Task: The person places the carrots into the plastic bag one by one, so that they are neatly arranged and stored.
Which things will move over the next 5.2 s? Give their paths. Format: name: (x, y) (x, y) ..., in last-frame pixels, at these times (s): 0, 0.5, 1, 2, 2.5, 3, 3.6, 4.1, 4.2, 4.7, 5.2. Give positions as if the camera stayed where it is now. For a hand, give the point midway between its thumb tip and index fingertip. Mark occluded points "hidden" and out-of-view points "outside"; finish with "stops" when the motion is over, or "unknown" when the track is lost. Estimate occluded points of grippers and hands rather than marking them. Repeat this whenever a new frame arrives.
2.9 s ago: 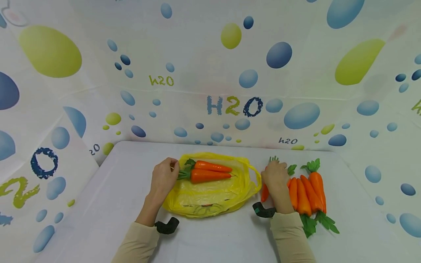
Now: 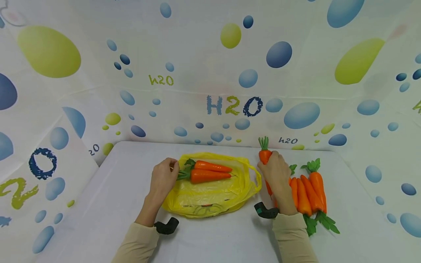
orange carrot with thin green stalks: hidden hidden (264, 161) (257, 156) (255, 154) (253, 154) (237, 157) (228, 159) (225, 161) (216, 166) (209, 173)

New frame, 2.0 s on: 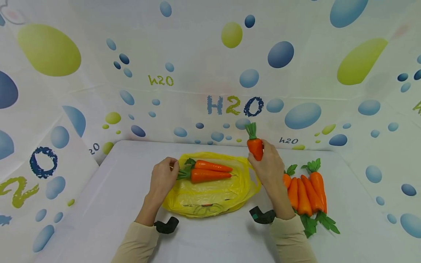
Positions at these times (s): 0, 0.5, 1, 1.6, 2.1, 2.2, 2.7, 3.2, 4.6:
orange carrot with thin green stalks: (258, 156) (255, 154) (253, 154) (238, 157) (228, 159) (225, 161) (216, 166) (210, 173) (209, 183)
right hand: (251, 147) (248, 145) (245, 144) (229, 150) (220, 154) (218, 155) (207, 162) (201, 168) (196, 181)

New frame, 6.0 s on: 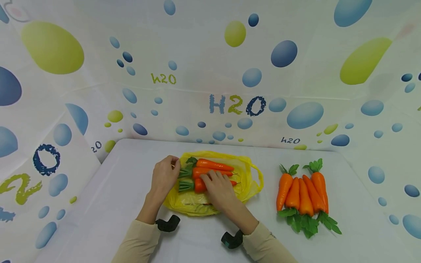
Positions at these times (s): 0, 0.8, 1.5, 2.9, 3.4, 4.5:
right hand: (198, 183) (202, 177) (209, 169) (245, 158) (257, 157) (271, 164)

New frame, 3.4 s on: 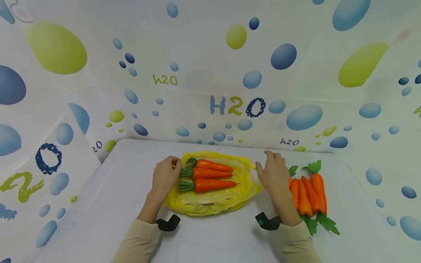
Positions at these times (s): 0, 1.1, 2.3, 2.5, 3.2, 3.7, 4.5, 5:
orange carrot with broad green leaves: (289, 183) (289, 183) (277, 191) (276, 191) (274, 190) (275, 186) (277, 172) (280, 165)
right hand: (257, 158) (271, 165) (270, 173) (269, 174) (269, 175) (269, 170) (269, 158) (268, 153)

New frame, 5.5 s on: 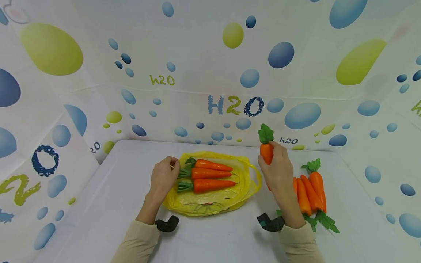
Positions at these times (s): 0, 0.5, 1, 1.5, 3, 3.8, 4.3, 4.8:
orange carrot with broad green leaves: (268, 162) (260, 163) (249, 164) (239, 167) (214, 187) (211, 195) (210, 197) (209, 198)
right hand: (261, 149) (253, 150) (241, 153) (231, 158) (203, 185) (198, 194) (199, 197) (198, 199)

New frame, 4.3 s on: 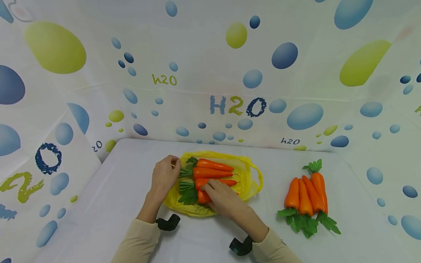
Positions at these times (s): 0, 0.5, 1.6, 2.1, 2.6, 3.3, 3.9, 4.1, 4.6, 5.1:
right hand: (200, 197) (199, 199) (202, 195) (211, 183) (223, 172) (242, 162) (256, 158) (260, 158) (267, 160) (272, 166)

